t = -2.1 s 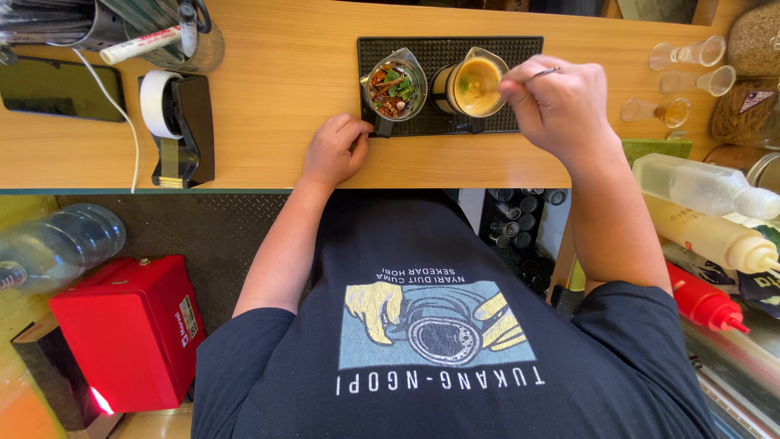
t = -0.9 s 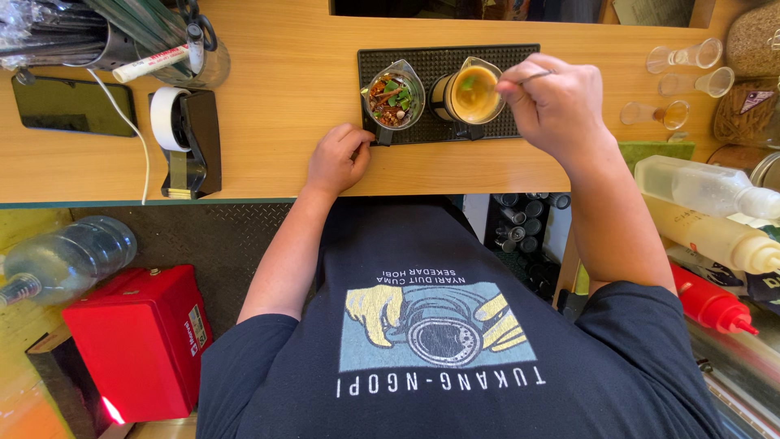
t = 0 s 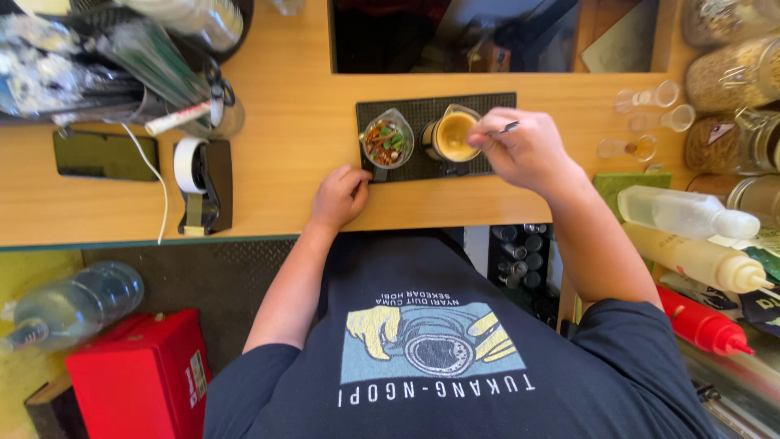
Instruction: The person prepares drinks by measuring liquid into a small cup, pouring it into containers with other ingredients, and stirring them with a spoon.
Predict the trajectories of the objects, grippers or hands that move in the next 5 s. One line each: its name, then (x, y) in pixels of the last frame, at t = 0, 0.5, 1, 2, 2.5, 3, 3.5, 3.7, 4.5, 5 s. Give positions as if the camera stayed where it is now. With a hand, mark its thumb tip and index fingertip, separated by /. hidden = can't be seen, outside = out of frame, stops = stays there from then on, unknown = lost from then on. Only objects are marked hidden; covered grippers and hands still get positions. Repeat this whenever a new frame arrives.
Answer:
left hand: (364, 182)/(366, 178) (365, 183)/(367, 178) (364, 182)/(367, 177) (364, 182)/(367, 178) (365, 180)/(368, 178) (365, 188)/(368, 184) (362, 194)/(367, 191) (362, 196)/(368, 194) (367, 195)/(371, 192) (383, 212)/(388, 200)
right hand: (473, 132)/(476, 132) (475, 131)/(478, 133) (479, 132)/(477, 136) (478, 131)/(480, 136) (477, 130)/(483, 135) (466, 131)/(469, 134) (474, 129)/(475, 132) (471, 131)/(473, 136) (477, 134)/(481, 134) (473, 157)/(476, 154)

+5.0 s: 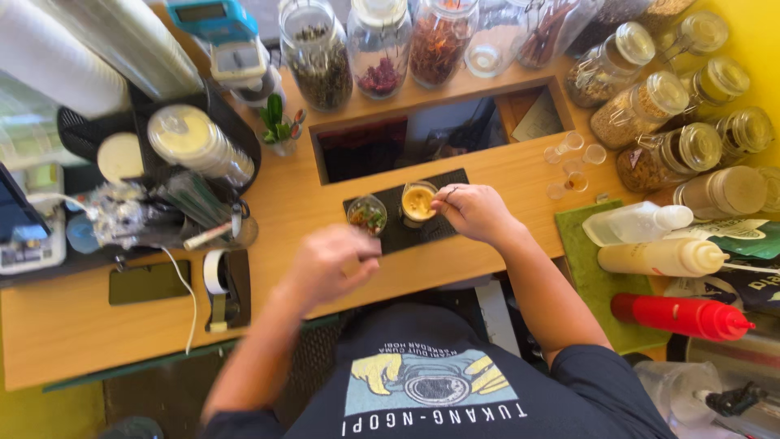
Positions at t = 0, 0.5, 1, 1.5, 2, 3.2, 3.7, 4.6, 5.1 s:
long twisted metal bar spoon: (440, 199) (448, 190) (445, 193) (449, 178) stops
clear plastic measuring jug: (673, 390) (673, 390) (673, 390) (673, 390) (617, 345) (458, 195) (468, 210) (472, 214) (581, 334)
left hand: (368, 256)/(370, 245) (402, 313)/(405, 302) (392, 303)/(398, 297) (433, 316)/(439, 313) (459, 322)/(465, 317) (393, 280)/(400, 277) (392, 281)/(400, 280) (392, 280)/(399, 278) (474, 324)/(480, 321)
right hand: (434, 206)/(437, 204) (443, 192)/(445, 190) (451, 190)/(451, 187) (630, 403)/(659, 408) (609, 382)/(636, 375) (478, 208)/(479, 182) (493, 232)/(507, 204) (494, 239)/(514, 220) (605, 373)/(616, 367)

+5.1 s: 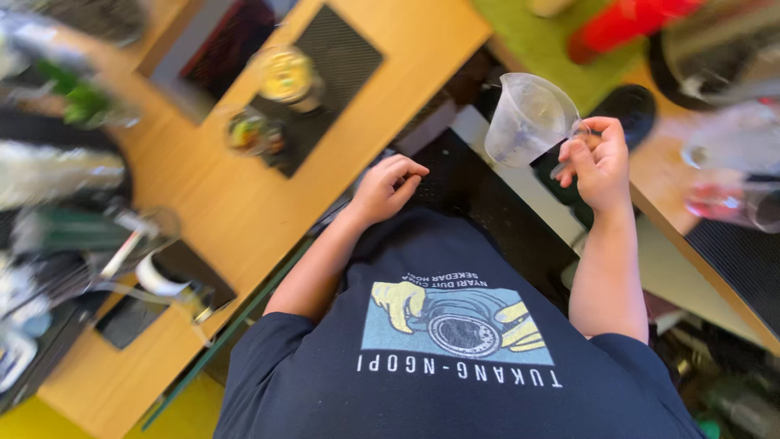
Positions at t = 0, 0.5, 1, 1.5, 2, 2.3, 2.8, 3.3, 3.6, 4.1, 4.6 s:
clear plastic measuring jug: (531, 119) (659, 118) stops
left hand: (418, 179)/(422, 173) (684, 123)/(747, 78) (606, 164)/(624, 151) (506, 268)/(508, 272) (504, 407)/(525, 410) (530, 413)/(507, 428) outside outside outside/(440, 438) outside/(452, 438) (551, 320)/(563, 320)
right hand: (573, 143)/(583, 129) (644, 159)/(671, 146) (612, 226)/(625, 216) (538, 249)/(537, 235) (503, 398)/(503, 354) (464, 433)/(511, 428) outside/(487, 400) outside outside/(493, 434) (469, 419)/(472, 382) (508, 338)/(505, 320)

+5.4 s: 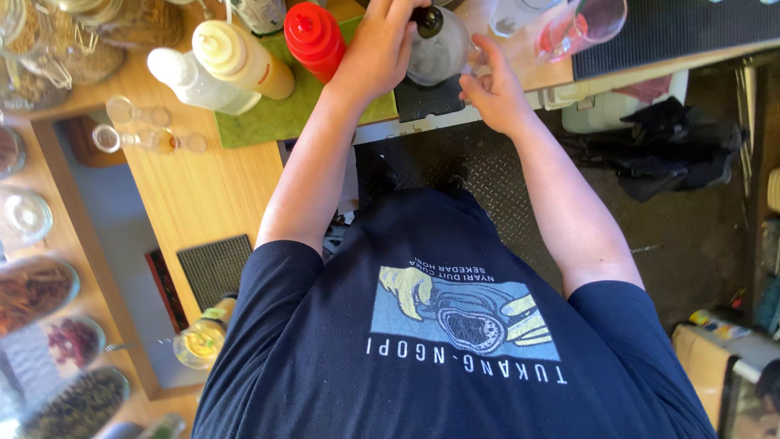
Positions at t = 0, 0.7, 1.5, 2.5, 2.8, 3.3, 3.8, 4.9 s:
clear plastic measuring jug: (438, 49) (445, 41) (431, 131) (202, 416) (197, 423) (191, 434) outside outside
left hand: (410, 25)/outside (439, 46)/(427, 11) (379, 195)/(384, 167) (289, 374)/(285, 374) (289, 376)/(284, 376) stops
right hand: (465, 82)/(479, 37) (463, 86)/(467, 57) (471, 132)/(482, 121) (251, 363)/(246, 343) (242, 372)/(235, 351) (236, 382)/(225, 361) (228, 388)/(216, 369) (225, 411)/(211, 390)

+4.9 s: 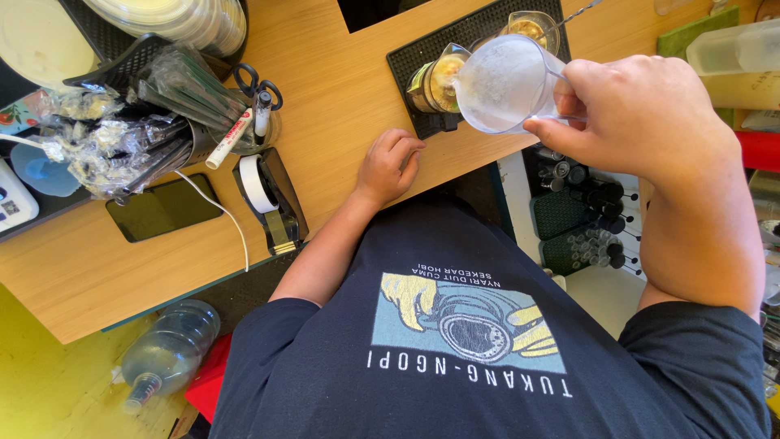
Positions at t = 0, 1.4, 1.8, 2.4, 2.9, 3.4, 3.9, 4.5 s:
long twisted metal bar spoon: (565, 21) hidden hidden hidden hidden (595, 52) (657, 103) (482, 73)
clear plastic measuring jug: (508, 85) (551, 127) (701, 237) (738, 216) stops
left hand: (416, 153)/(419, 146) (414, 149)/(418, 143) (397, 137)/(402, 132) (398, 137)/(398, 127) (425, 148)/(419, 123) (415, 157)/(420, 139) stops
right hand: (532, 129)/(578, 113) (553, 175)/(558, 171) (676, 259)/(667, 265) (700, 242)/(715, 237) (617, 165)/(623, 152) (616, 40)/(597, 52) (692, 124)/(668, 97) (469, 68)/(470, 80)

